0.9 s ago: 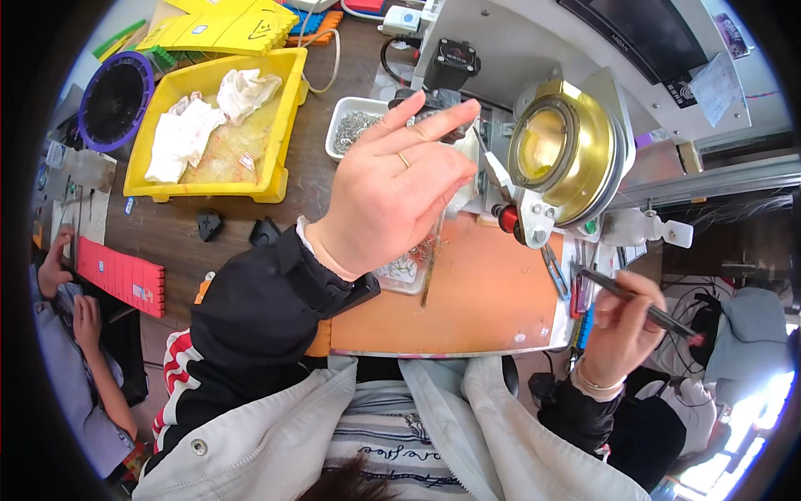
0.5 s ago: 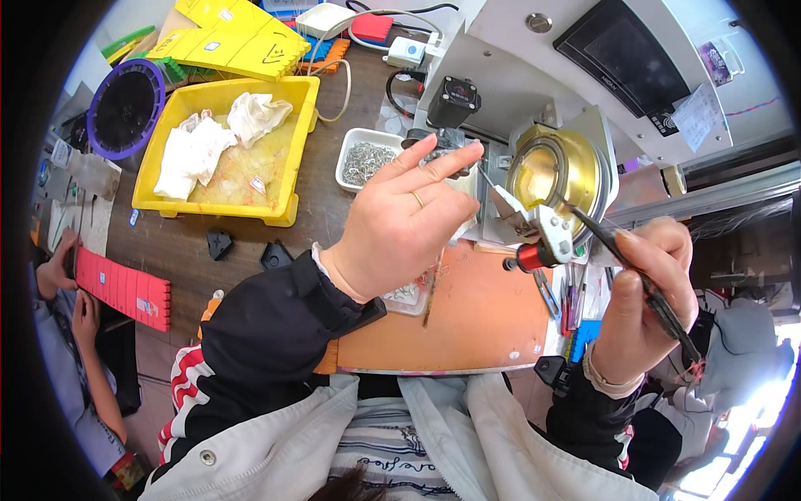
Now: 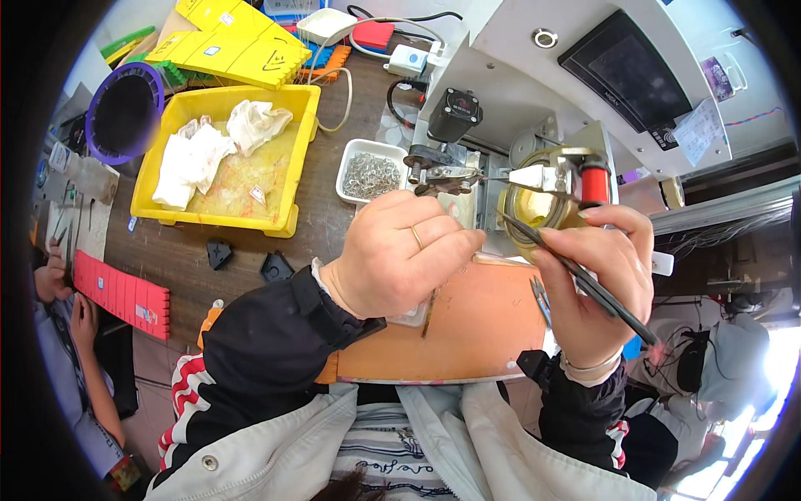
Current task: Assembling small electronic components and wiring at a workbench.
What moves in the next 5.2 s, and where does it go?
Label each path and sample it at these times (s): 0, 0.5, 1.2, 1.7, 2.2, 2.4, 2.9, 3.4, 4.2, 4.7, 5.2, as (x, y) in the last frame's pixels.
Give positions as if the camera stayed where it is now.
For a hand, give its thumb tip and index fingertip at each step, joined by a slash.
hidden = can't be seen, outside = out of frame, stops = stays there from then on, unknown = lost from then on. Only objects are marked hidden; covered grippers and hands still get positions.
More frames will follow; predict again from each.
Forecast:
black tweezers: (578, 276) (568, 242) (580, 233) (541, 338) (489, 323) stops
blue-handled thread snips: (542, 302) (542, 302) (542, 302) (542, 302) (542, 302) (542, 302) (542, 302) (542, 302) (585, 303) (494, 258) (483, 227)
left hand: (447, 251)/(469, 238) (452, 257)/(474, 238) (455, 260)/(474, 245) (457, 251)/(476, 238) (190, 151)/(202, 113) (202, 143)/(194, 141) (315, 104)/(327, 76) (435, 112)/(450, 96) (434, 158)/(453, 136) (433, 163)/(431, 150) (473, 163)/(462, 164)
right hand: (535, 255)/(555, 236) (527, 218)/(536, 208) (536, 212)/(547, 204) (535, 328)/(539, 323) (513, 323)/(512, 298) (508, 331)/(512, 311) (511, 329)/(512, 324) (515, 333)/(514, 328) (578, 312)/(575, 305) (517, 228)/(464, 270) (501, 205)/(473, 234)

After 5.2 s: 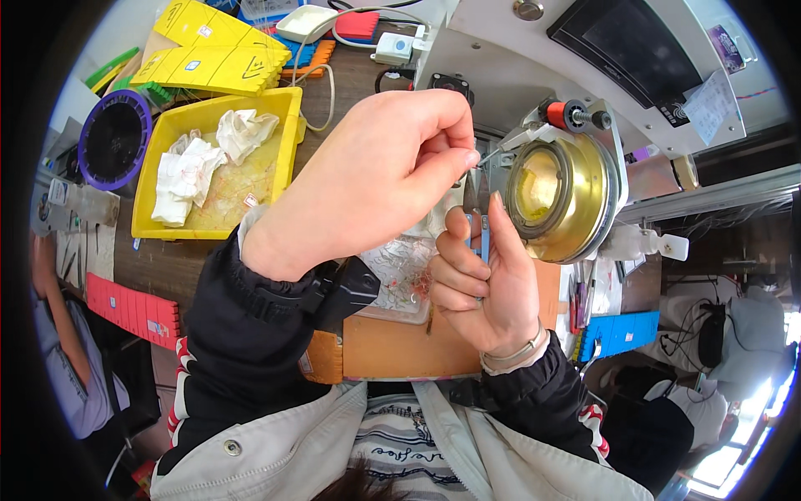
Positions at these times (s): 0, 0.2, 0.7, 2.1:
blue-handled thread snips: (477, 222) (479, 222) (489, 273) (575, 330)
left hand: (460, 155)/(447, 157) (462, 160)/(450, 162) (416, 71)/(405, 79) (400, 199)/(417, 220)
right hand: (498, 196)/(467, 230) (499, 195)/(474, 231) (515, 244)/(469, 280) (476, 163)/(457, 162)

